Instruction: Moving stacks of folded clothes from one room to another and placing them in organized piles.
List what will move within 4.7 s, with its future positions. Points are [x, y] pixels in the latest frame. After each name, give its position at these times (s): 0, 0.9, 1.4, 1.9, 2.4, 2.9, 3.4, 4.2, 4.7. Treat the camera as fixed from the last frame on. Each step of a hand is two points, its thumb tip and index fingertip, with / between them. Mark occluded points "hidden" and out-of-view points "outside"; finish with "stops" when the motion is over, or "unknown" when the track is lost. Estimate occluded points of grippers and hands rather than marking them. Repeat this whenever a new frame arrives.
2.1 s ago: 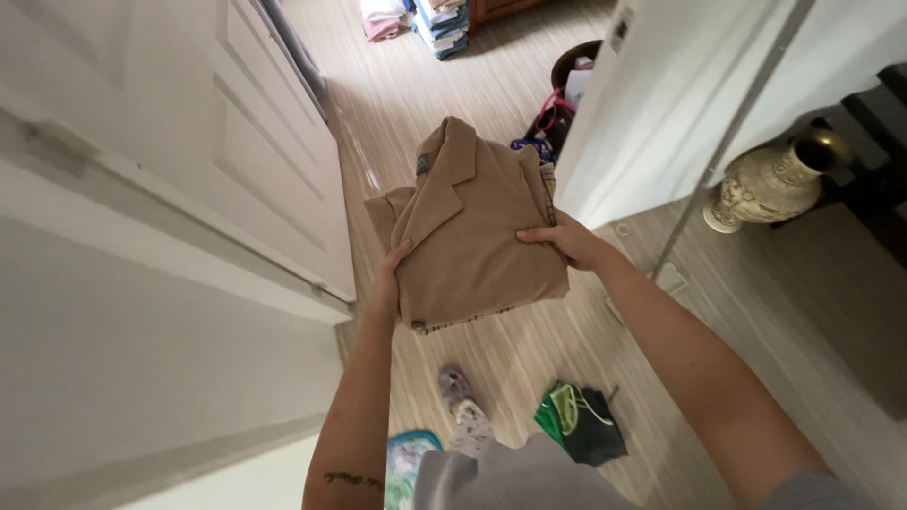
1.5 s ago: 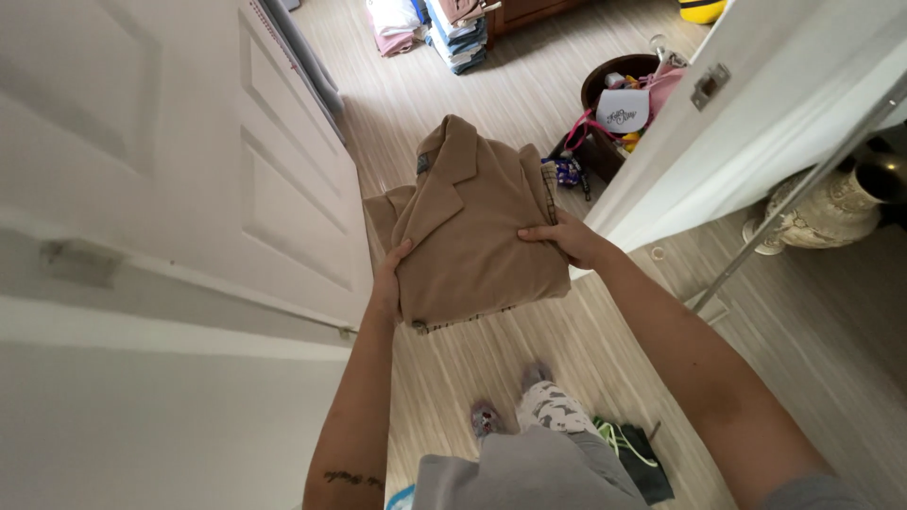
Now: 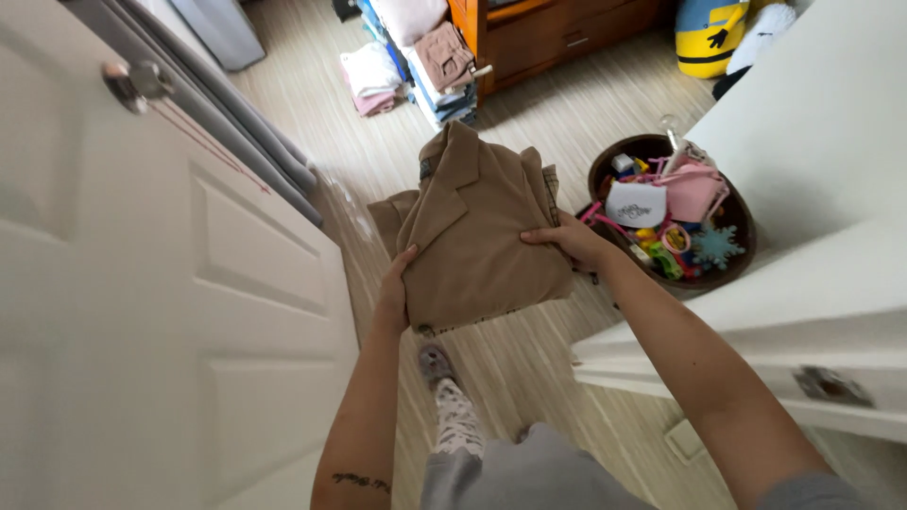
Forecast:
folded tan blazer and plaid clothes stack: [476, 235] [413, 165] [415, 94] [421, 46] [400, 20] outside outside outside outside
left hand: [412, 247]/[425, 251] [350, 165]/[366, 177] [354, 92]/[373, 110] [366, 45]/[383, 69] [347, 18]/[367, 38] outside outside outside outside
right hand: [523, 235]/[522, 217] [448, 160]/[463, 154] [449, 83]/[459, 84] [453, 30]/[465, 37] [428, 5]/[439, 16] outside outside outside outside

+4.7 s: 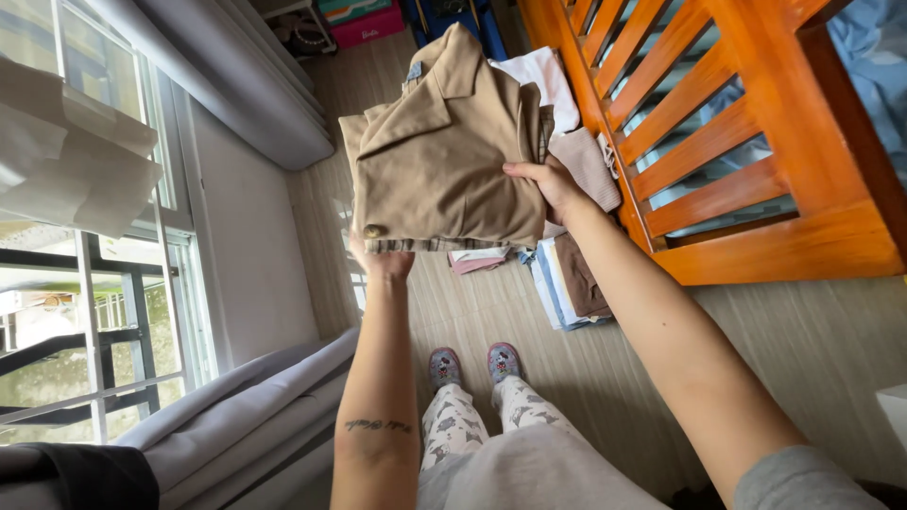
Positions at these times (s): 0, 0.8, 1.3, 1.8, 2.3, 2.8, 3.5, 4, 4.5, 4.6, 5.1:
folded tan blazer and plaid clothes stack: [446, 159] [458, 189] [462, 201] [463, 203] [467, 205] [469, 213] [479, 222] [487, 214] [483, 210] stops
left hand: [353, 214]/[375, 190] [371, 226]/[408, 194] [383, 232]/[413, 205] [403, 218]/[421, 207] [444, 218]/[435, 206] [426, 224]/[437, 218] [440, 228]/[439, 217] [460, 222]/[452, 210] [454, 215]/[443, 207] [453, 213]/[435, 205] [468, 217]/[449, 200]
right hand: [510, 166]/[500, 161] [503, 204]/[493, 202] [494, 221]/[495, 202] [491, 220]/[489, 208] [495, 220]/[488, 210] [489, 214]/[498, 195] [534, 211]/[526, 206] [527, 208]/[535, 193] [527, 203]/[535, 194] [528, 202]/[537, 193] [496, 211]/[497, 210]

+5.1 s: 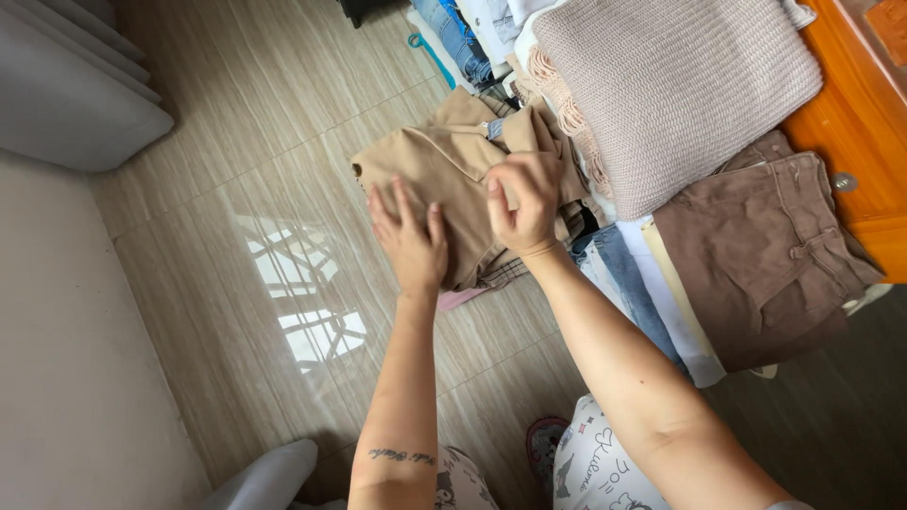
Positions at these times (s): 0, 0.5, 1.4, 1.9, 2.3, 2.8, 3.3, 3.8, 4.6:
left hand: [438, 204]/[396, 178] [491, 225]/[451, 185] [476, 236]/[442, 187] [447, 239]/[416, 188] [468, 220]/[441, 159] [681, 167]/[627, 14] unknown
right hand: [494, 180]/[496, 177] [481, 192]/[495, 147] [481, 195]/[484, 152] [499, 191]/[495, 147] [524, 169]/[505, 129] [651, 54]/outside unknown

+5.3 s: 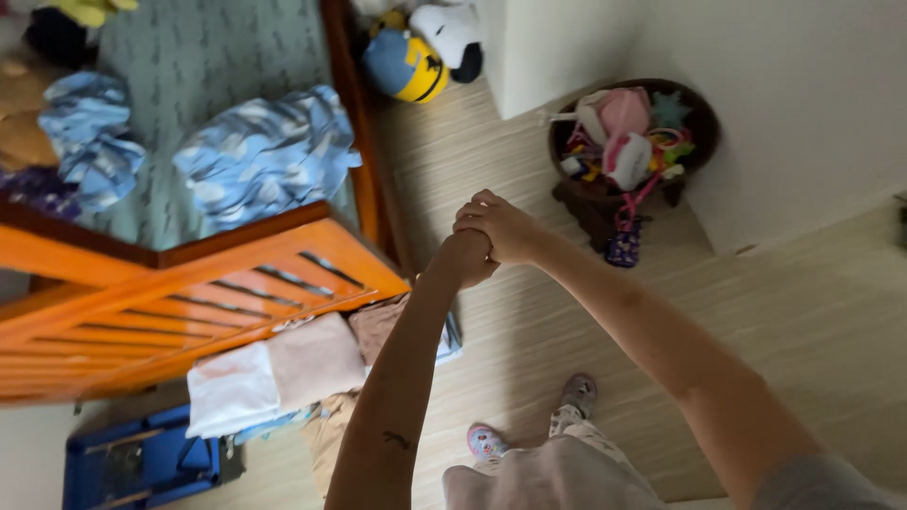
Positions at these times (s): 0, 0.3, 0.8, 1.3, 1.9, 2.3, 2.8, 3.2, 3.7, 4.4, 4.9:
left hand: [496, 263]/[490, 259] [583, 233]/[577, 230] [737, 220]/[728, 219] [863, 238]/[851, 238] outside outside outside outside outside outside outside
right hand: [492, 252]/[458, 234] [583, 223]/[556, 197] [745, 217]/[730, 176] [876, 226]/[878, 185] outside outside outside outside outside outside outside

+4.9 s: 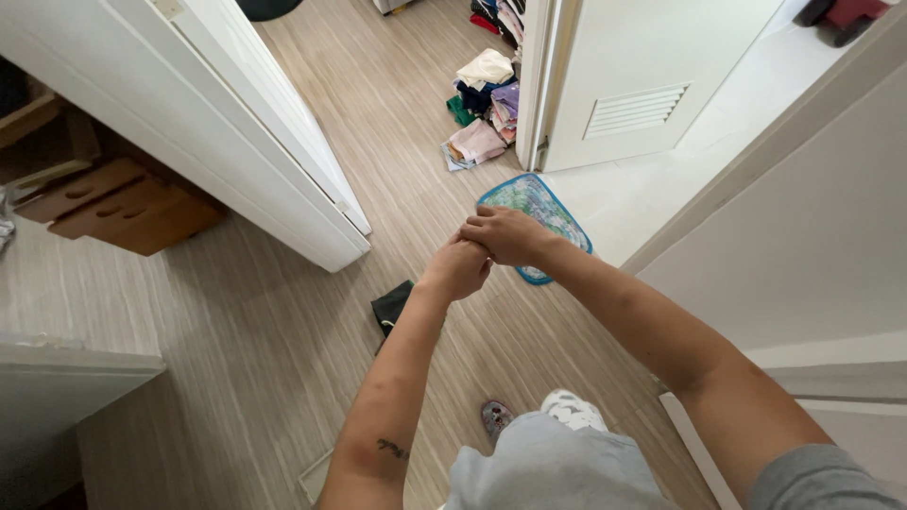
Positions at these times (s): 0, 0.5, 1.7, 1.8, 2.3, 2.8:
left hand: [487, 262]/[489, 258] [475, 220]/[476, 217] [449, 101]/[449, 103] [440, 90]/[441, 92] [402, 51]/[405, 51] [393, 31]/[399, 31]
right hand: [485, 249]/[462, 239] [469, 204]/[450, 197] [445, 81]/[425, 73] [436, 71]/[416, 61] [398, 32]/[380, 22] [392, 11]/outside

